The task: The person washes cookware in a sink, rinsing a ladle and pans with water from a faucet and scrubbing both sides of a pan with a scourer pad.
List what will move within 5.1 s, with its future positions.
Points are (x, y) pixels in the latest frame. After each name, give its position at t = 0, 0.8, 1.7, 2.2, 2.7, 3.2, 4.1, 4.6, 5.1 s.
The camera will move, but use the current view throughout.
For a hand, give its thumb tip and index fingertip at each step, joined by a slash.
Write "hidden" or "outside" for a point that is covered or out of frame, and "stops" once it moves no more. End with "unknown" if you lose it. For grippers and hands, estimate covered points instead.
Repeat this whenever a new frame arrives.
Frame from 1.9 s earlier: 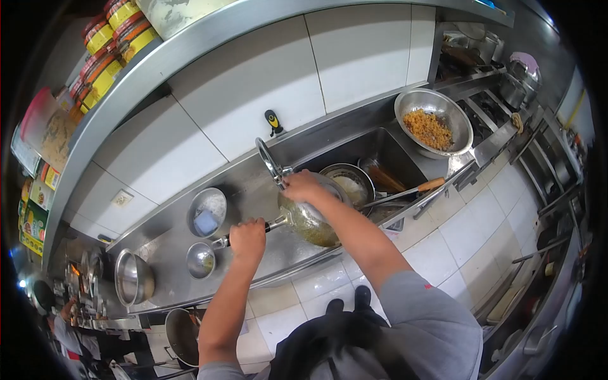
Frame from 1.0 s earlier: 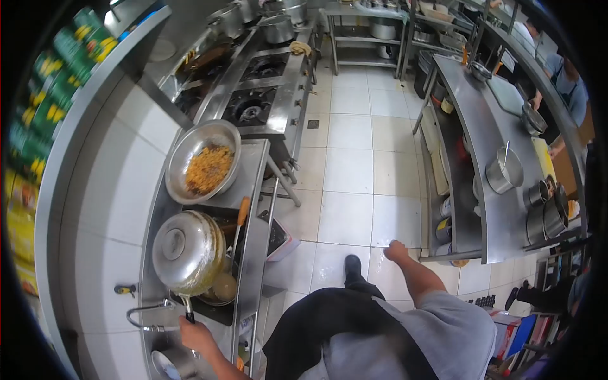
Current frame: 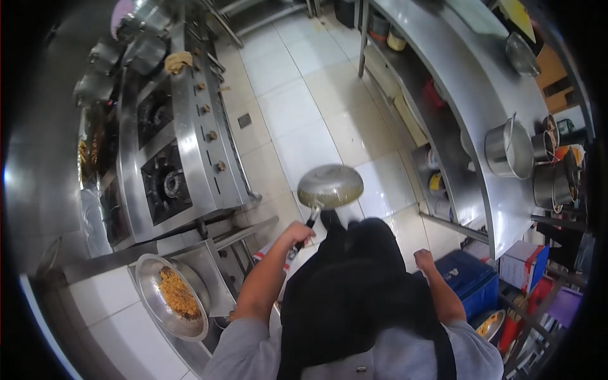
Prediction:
steel frying pan with black handle: (330, 187) (278, 138) hidden hidden hidden hidden hidden hidden hidden
long steel ladle with wooden handle: (251, 335) (251, 335) (251, 335) (251, 335) (255, 342) (261, 368) (276, 366) (277, 364) (269, 361)
left hand: (314, 234)/(310, 237) (292, 167)/(289, 168) (340, 216)/(332, 209) (327, 326)/(324, 324) (324, 379)/(325, 377) outside (246, 371)/(245, 365) (248, 371)/(250, 365) (245, 367)/(245, 361)
right hand: (413, 254)/(413, 256) (394, 216)/(394, 221) (383, 191)/(384, 195) (363, 230)/(358, 226) (252, 333)/(246, 325) (277, 367)/(274, 362) (301, 362)/(298, 360) stops

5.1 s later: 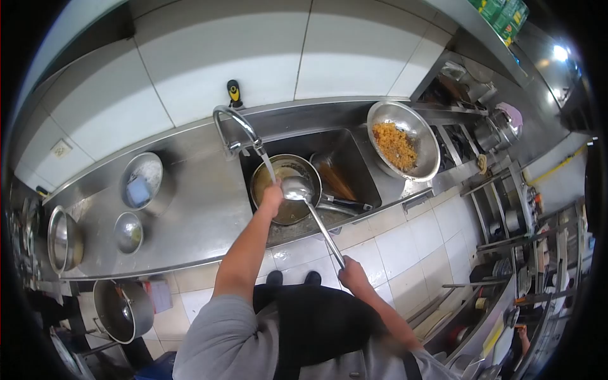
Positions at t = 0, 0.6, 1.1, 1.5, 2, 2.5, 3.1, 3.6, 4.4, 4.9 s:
long steel ladle with wooden handle: (320, 224) (321, 230) (321, 234) (324, 235) (320, 240) (318, 240) (309, 239) (307, 241) (319, 247) (314, 236)
left hand: (279, 180)/(281, 181) (282, 190)/(279, 190) (284, 179)/(284, 176) (283, 177)/(280, 178) (283, 181)/(273, 185) (282, 186)/(274, 183) (290, 195)/(295, 190) (287, 202)/(290, 196) (274, 182)/(278, 179) (282, 178)/(284, 175)
right hand: (344, 270)/(343, 264) (338, 275)/(331, 268) (338, 278)/(335, 271) (341, 282)/(336, 274) (340, 285)/(337, 279) (339, 282)/(339, 277) (328, 281)/(321, 275) (326, 278)/(319, 273) (336, 278)/(337, 279) (342, 282)/(338, 277)

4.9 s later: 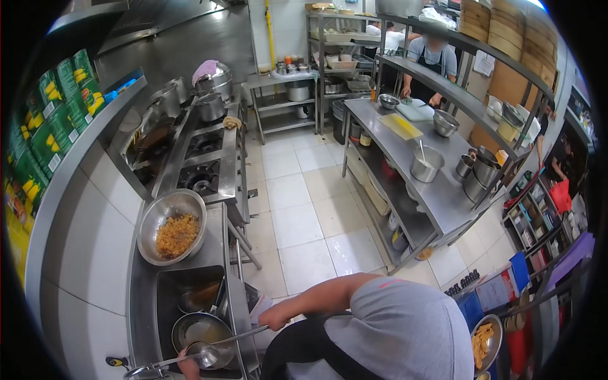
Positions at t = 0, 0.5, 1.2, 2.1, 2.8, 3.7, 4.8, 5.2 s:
long steel ladle with wooden handle: (239, 335) (238, 340) (232, 346) (233, 344) (237, 325) (223, 330) (226, 335) (233, 343)
left hand: (186, 349)/(185, 345) (200, 340)/(196, 343) (202, 343)/(203, 344) (197, 345)/(202, 347) (196, 349)/(201, 345) (189, 356)/(187, 349) (182, 348)/(190, 354) (189, 349)/(187, 350)
right hand: (277, 326)/(274, 328) (272, 332)/(270, 333) (268, 334)/(264, 334) (266, 325)/(264, 325) (255, 294)/(253, 294) (256, 316)/(251, 313) (265, 330)/(259, 329) (266, 336)/(262, 333)

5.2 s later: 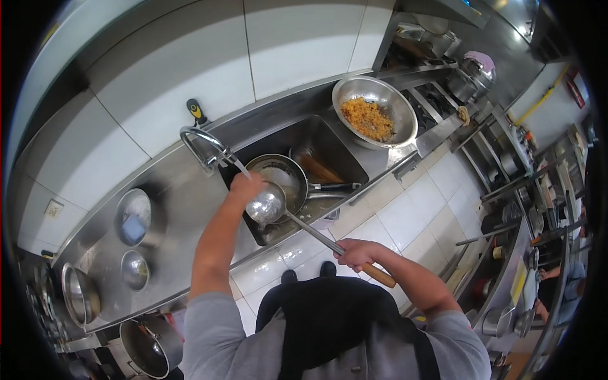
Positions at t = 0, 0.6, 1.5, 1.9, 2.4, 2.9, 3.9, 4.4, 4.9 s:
long steel ladle with wooden handle: (312, 231) (306, 225) (277, 214) (277, 207) (277, 205) (293, 208) (289, 215) (294, 216) (289, 217)
left hand: (264, 183)/(260, 180) (283, 186)/(281, 184) (276, 200)/(281, 206) (273, 186)/(278, 193) (288, 202)/(292, 206) (257, 181)/(261, 178) (262, 183)/(267, 184) (266, 185)/(270, 185) (246, 193)/(259, 186)
right hand: (339, 262)/(339, 257) (328, 255)/(326, 252) (278, 233)/(279, 227) (274, 231)/(275, 224) (282, 232)/(284, 224) (314, 242)/(314, 239) (311, 246)/(309, 242) (325, 242)/(325, 235) (317, 247)/(321, 242)

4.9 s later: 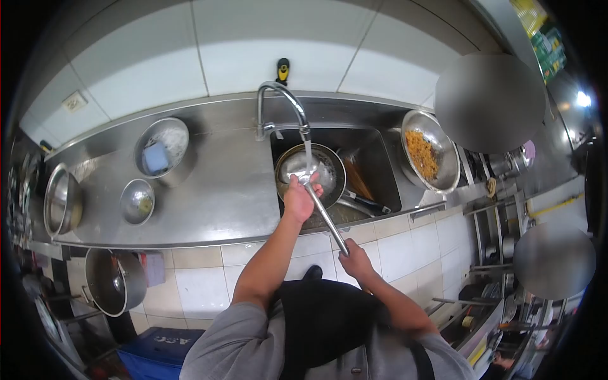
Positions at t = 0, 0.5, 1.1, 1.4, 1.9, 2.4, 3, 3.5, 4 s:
long steel ladle with wooden handle: (325, 215) (304, 207) (238, 252) (249, 252) (297, 229) (337, 224) (345, 224) (350, 210) (355, 191)
blue scourer sponge: (156, 157) (156, 157) (151, 155) (162, 157) (336, 186) (358, 170) (356, 164) (370, 169) (369, 182)
left hand: (294, 174)/(310, 173) (314, 172)/(313, 167) (274, 241)/(282, 227) (290, 233)/(296, 219) (326, 204)/(331, 194) (361, 207)/(365, 198) (368, 199)/(366, 198) (368, 151)/(376, 165) (377, 154)/(378, 153)
right hand: (341, 253)/(345, 249) (285, 237)/(294, 239) (156, 166)/(155, 151) (162, 155)/(161, 148) (335, 196)/(338, 179) (362, 172)/(358, 159) (367, 168)/(365, 154) (380, 175)/(379, 166) (383, 178)/(382, 173)

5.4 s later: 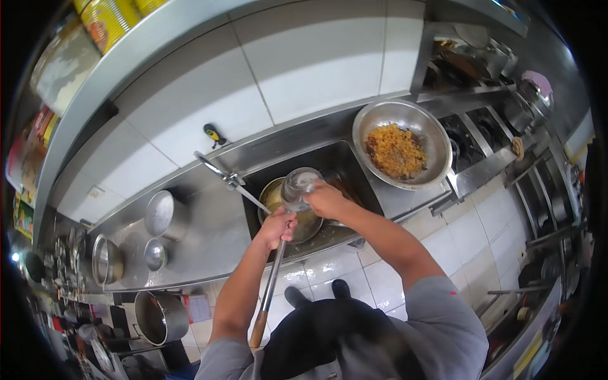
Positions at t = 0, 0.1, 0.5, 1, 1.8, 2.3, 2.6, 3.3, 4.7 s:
long steel ladle with wooden handle: (279, 252) (278, 252) (268, 268) (253, 271) (218, 247) (240, 220) (252, 208) (260, 201) (226, 240)
blue scourer sponge: (310, 193) (307, 216) (220, 223) (163, 216) stops
left hand: (296, 215)/(294, 214) (287, 210)/(286, 213) (278, 237)/(279, 237) (261, 227)/(263, 229) (243, 224)/(246, 224) (269, 195)/(269, 200) (253, 213)/(246, 218) (237, 213)/(246, 198) (219, 248)/(214, 244)
right hand: (311, 206)/(310, 203) (303, 211)/(301, 207) (205, 223)/(206, 219) (206, 195)/(210, 194) (256, 196)/(255, 193) (277, 204)/(271, 189) (282, 195)/(280, 187) (282, 203)/(285, 201) (284, 214)/(282, 205)

